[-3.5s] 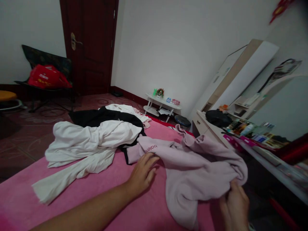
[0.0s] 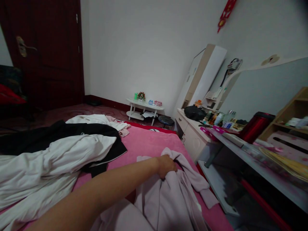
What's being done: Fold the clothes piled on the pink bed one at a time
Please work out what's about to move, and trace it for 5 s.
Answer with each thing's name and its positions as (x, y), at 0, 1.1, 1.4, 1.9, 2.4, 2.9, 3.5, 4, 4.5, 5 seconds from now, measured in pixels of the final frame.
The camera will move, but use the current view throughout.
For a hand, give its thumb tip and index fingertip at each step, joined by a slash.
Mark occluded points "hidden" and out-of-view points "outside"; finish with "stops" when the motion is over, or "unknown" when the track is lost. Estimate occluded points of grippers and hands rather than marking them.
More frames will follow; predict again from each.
light pink sweatshirt: (166, 196) (151, 170) (137, 173) (137, 174) (130, 171) (131, 168) (129, 174) (138, 192) (132, 186) (142, 180)
left hand: (165, 178)/(173, 174) (111, 125)/(118, 116) (121, 158)/(131, 147) (102, 204)/(123, 190) (85, 187)/(97, 163) (84, 106)/(91, 102) (88, 217)/(112, 203) (79, 212)/(78, 209) (91, 217)/(101, 226) (141, 173)/(143, 162)

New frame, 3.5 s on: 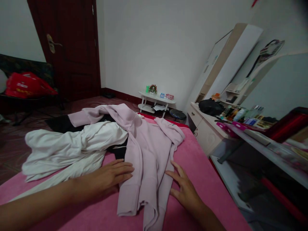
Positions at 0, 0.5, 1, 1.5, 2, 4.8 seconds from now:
light pink sweatshirt: (147, 157) (157, 171) (151, 167) (156, 165) (159, 165) (146, 173)
left hand: (117, 184)/(134, 178) (115, 178)/(112, 175) (122, 183)/(130, 191) (156, 159)/(158, 149) unknown
right hand: (169, 187)/(165, 172) (208, 178)/(202, 177) (186, 188)/(179, 185) (176, 142)/(171, 138) (201, 154)/(200, 155) unknown

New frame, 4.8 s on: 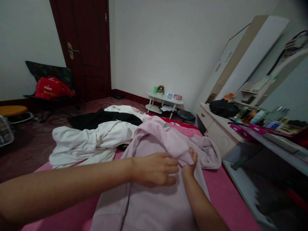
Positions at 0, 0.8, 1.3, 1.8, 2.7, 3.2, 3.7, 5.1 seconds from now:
light pink sweatshirt: (156, 173) (157, 181) (167, 174) (165, 161) (164, 174) (165, 190) (167, 184) (168, 162)
left hand: (169, 177)/(171, 176) (119, 201)/(120, 201) (153, 209)/(158, 210) (154, 172)/(163, 158) (161, 177)/(160, 160) (142, 221)/(153, 193) outside (157, 147)/(160, 141)

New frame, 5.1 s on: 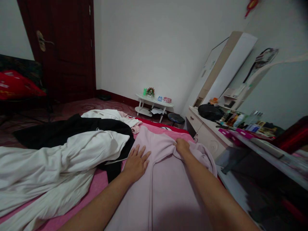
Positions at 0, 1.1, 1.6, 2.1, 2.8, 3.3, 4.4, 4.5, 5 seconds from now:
light pink sweatshirt: (161, 176) (161, 191) (163, 188) (164, 184) (163, 192) (162, 193) (157, 207) (157, 210) (144, 206)
left hand: (148, 161)/(151, 153) (137, 147)/(141, 144) (141, 150)/(143, 140) (146, 142)/(148, 137) (151, 179)/(151, 163) (151, 178)/(152, 163) (140, 149)/(146, 149) (144, 142)/(147, 142) (124, 133)/(129, 135)
right hand: (175, 143)/(176, 143) outside outside/(129, 225) outside/(118, 214) (184, 162)/(180, 153) (227, 142)/(223, 145) outside/(202, 221) outside/(203, 216) outside

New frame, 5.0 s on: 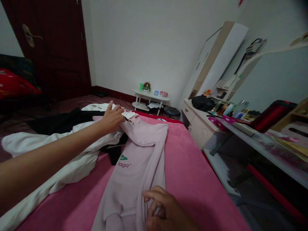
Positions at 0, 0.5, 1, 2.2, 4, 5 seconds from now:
light pink sweatshirt: (140, 170) (143, 163) (142, 161) (139, 178) (141, 175) (141, 169)
left hand: (121, 121)/(126, 122) (142, 149)/(151, 140) (137, 138)/(143, 136) (131, 145)/(137, 144) (163, 164)/(166, 155) (154, 177)/(158, 162)
right hand: (146, 225)/(141, 196) (163, 135)/(164, 129) (153, 133)/(155, 129) outside/(148, 230) (165, 144)/(165, 138) (153, 138)/(152, 133)

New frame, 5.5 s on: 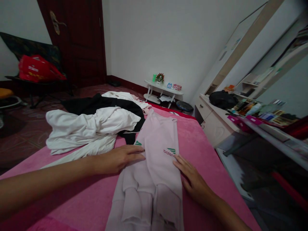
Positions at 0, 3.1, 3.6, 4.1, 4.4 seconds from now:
light pink sweatshirt: (154, 164) (176, 129) (174, 127) stops
left hand: (131, 164)/(147, 159) (158, 137)/(166, 132) (165, 140)/(168, 136) (169, 150)/(175, 143) (165, 144)/(172, 145)
right hand: (182, 175)/(173, 161) (192, 139)/(192, 138) unknown

